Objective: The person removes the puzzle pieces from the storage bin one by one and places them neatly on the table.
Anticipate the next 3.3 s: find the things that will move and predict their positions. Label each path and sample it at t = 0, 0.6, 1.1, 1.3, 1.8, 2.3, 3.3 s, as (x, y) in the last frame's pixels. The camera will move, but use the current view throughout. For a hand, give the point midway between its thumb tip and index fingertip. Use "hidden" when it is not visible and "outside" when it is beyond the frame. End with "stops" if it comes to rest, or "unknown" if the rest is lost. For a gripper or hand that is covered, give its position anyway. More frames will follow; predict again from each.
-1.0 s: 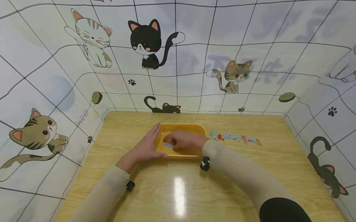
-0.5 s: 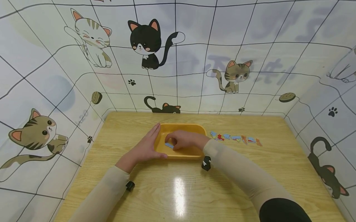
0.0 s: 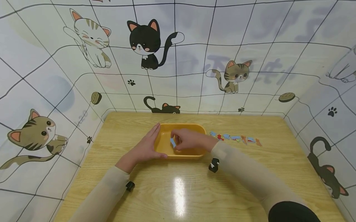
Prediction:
light blue puzzle piece: (173, 142) (195, 135) (222, 133) (231, 133) (250, 136) (263, 138) (265, 142)
right hand: (175, 144) (197, 136) (224, 135) (233, 135) (252, 137) (265, 139) (267, 143)

